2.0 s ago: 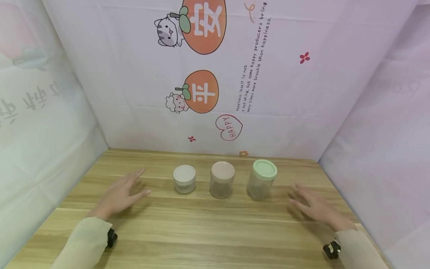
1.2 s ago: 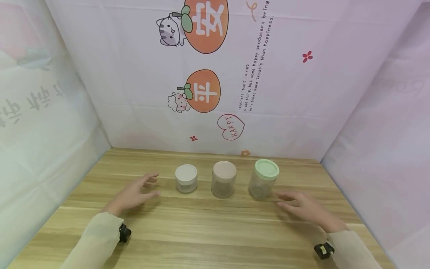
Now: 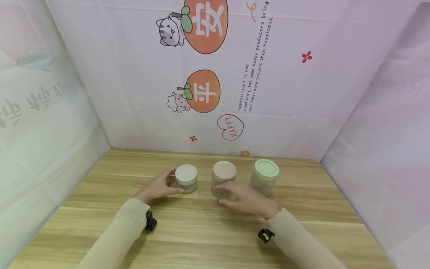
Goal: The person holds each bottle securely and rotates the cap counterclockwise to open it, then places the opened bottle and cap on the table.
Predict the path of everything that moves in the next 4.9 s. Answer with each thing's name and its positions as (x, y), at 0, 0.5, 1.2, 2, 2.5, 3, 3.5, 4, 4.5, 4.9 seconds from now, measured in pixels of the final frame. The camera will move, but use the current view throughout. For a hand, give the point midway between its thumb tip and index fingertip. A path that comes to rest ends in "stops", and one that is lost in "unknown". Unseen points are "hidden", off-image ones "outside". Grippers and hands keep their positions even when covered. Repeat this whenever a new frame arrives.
right hand: (221, 195) (203, 192) (189, 173) (186, 174) (184, 176) (186, 173) (188, 173) (189, 175) (186, 179) (183, 175)

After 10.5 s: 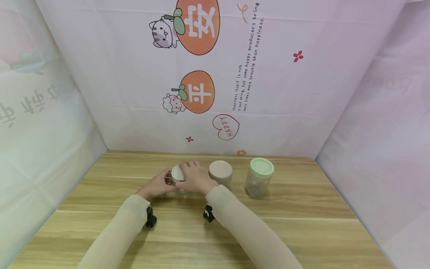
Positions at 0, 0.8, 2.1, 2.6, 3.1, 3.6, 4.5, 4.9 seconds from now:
white jar lid: (181, 173) (180, 173) (179, 170) (179, 172) (181, 175) (187, 181) (186, 203) (184, 207)
right hand: (181, 174) (181, 173) (180, 169) (181, 169) (184, 175) (189, 180) (187, 202) (189, 207)

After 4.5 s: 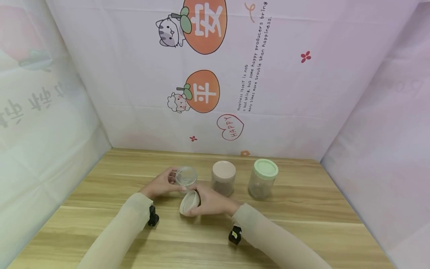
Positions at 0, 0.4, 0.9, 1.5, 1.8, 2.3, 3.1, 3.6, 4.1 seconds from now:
left hand: (188, 180) (188, 180) (188, 180) (188, 179) (188, 175) (195, 164) (220, 173) (225, 176) (225, 176)
right hand: (190, 202) (192, 207) (187, 210) (190, 207) (194, 206) (206, 202) (227, 195) (237, 188) (238, 172)

